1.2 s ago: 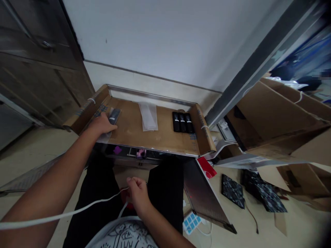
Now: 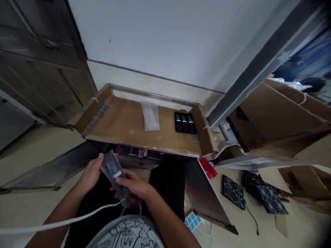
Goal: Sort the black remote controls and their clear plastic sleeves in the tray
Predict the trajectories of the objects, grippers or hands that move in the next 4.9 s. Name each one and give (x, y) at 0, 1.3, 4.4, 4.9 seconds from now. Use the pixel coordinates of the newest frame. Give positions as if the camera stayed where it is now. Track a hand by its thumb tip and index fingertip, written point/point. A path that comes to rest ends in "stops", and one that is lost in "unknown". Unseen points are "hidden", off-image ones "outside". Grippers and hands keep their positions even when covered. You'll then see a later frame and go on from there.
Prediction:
black remote control: (117, 175) (118, 179) (172, 119) (170, 119)
right hand: (116, 181)/(114, 177) (113, 196)/(114, 185) (170, 122)/(172, 120) (168, 121)/(167, 119)

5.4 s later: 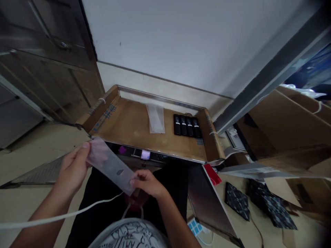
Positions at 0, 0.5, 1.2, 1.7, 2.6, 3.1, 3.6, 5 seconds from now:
black remote control: (177, 125) (177, 125) (177, 125) (177, 125) (174, 123) (172, 131) (146, 175) (121, 183)
clear plastic sleeve: (111, 166) (120, 167) (126, 190) (125, 187) (116, 175) (113, 169) (116, 167) (95, 191)
right hand: (129, 182)/(131, 182) (144, 170)/(146, 173) (133, 187)/(129, 189) (160, 170)/(159, 165) (170, 129)/(176, 130) (171, 139)/(171, 141) (157, 185)/(155, 182) (145, 159)/(140, 161)

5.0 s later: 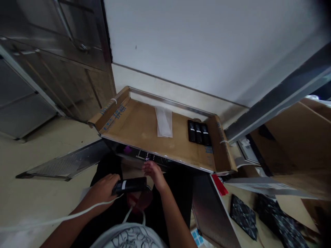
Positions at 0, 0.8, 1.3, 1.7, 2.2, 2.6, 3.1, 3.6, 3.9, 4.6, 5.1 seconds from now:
black remote control: (127, 185) (142, 179) (144, 181) (148, 186) (147, 185) (135, 179) (119, 179) (131, 181) (135, 175) (139, 100) (138, 127)
clear plastic sleeve: (101, 189) (118, 172) (127, 163) (132, 167) (126, 179) (135, 175) (115, 169) (127, 170) (131, 165) (138, 95) (136, 131)
left hand: (113, 191)/(118, 189) (131, 182)/(129, 175) (129, 176)/(131, 179) (139, 186)/(138, 192) (143, 186)/(143, 190) (131, 170)/(127, 173) (102, 142)/(98, 150) (125, 154)/(119, 157) (130, 149)/(130, 152) (144, 79)/(138, 79) (132, 142)/(134, 142)
right hand: (151, 162)/(146, 164) (154, 175)/(153, 176) (148, 184)/(148, 180) (147, 189)/(147, 176) (153, 186)/(149, 179) (143, 194)/(141, 172) (117, 202)/(116, 195) (127, 197)/(129, 195) (133, 195)/(135, 187) (162, 165)/(161, 164) (157, 176)/(155, 174)

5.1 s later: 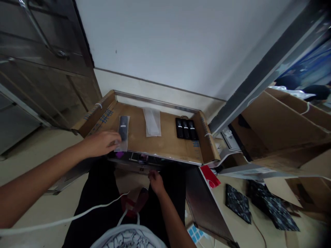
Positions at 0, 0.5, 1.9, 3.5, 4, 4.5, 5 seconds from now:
black remote control: (123, 128) (115, 112) (111, 115) stops
clear plastic sleeve: (123, 133) (114, 116) (108, 119) stops
black remote control: (179, 128) (179, 128) (179, 128) (176, 128) (177, 158) (154, 193) (154, 189)
clear plastic sleeve: (152, 123) (152, 123) (152, 123) hidden (134, 176) (134, 180) (131, 180)
left hand: (119, 143)/(122, 144) (120, 123)/(122, 118) (131, 130)/(133, 127) unknown
right hand: (150, 175)/(149, 173) (150, 179)/(148, 177) (156, 132)/(155, 130) (172, 136)/(181, 131) (176, 163)/(175, 167) (161, 195)/(160, 194) (163, 189)/(162, 189)

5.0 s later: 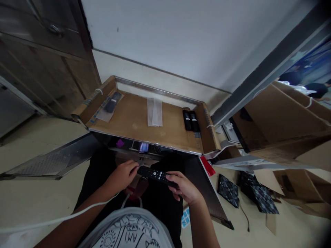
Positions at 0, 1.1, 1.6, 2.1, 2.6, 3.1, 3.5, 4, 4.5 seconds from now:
black remote control: (157, 176) (153, 176) (152, 176) (152, 177) (147, 177) (145, 177) (148, 176) (148, 173) (143, 176)
clear plastic sleeve: (133, 167) (127, 163) (127, 163) (125, 159) (124, 157) (122, 153) (119, 155) (126, 158) (126, 159)
left hand: (136, 167)/(140, 169) (137, 168)/(140, 169) (136, 168)/(139, 169) (134, 166)/(136, 166) (134, 164)/(135, 161) (132, 163)/(133, 162) (132, 166)/(134, 163) (129, 168)/(133, 164) (131, 164)/(131, 160)
right hand: (166, 175)/(164, 176) (156, 178)/(153, 179) (156, 183)/(152, 180) (156, 182)/(154, 184) (150, 183)/(148, 187) (149, 183)/(146, 187) (153, 177)/(149, 180) (154, 175)/(149, 175) (146, 184)/(141, 178)

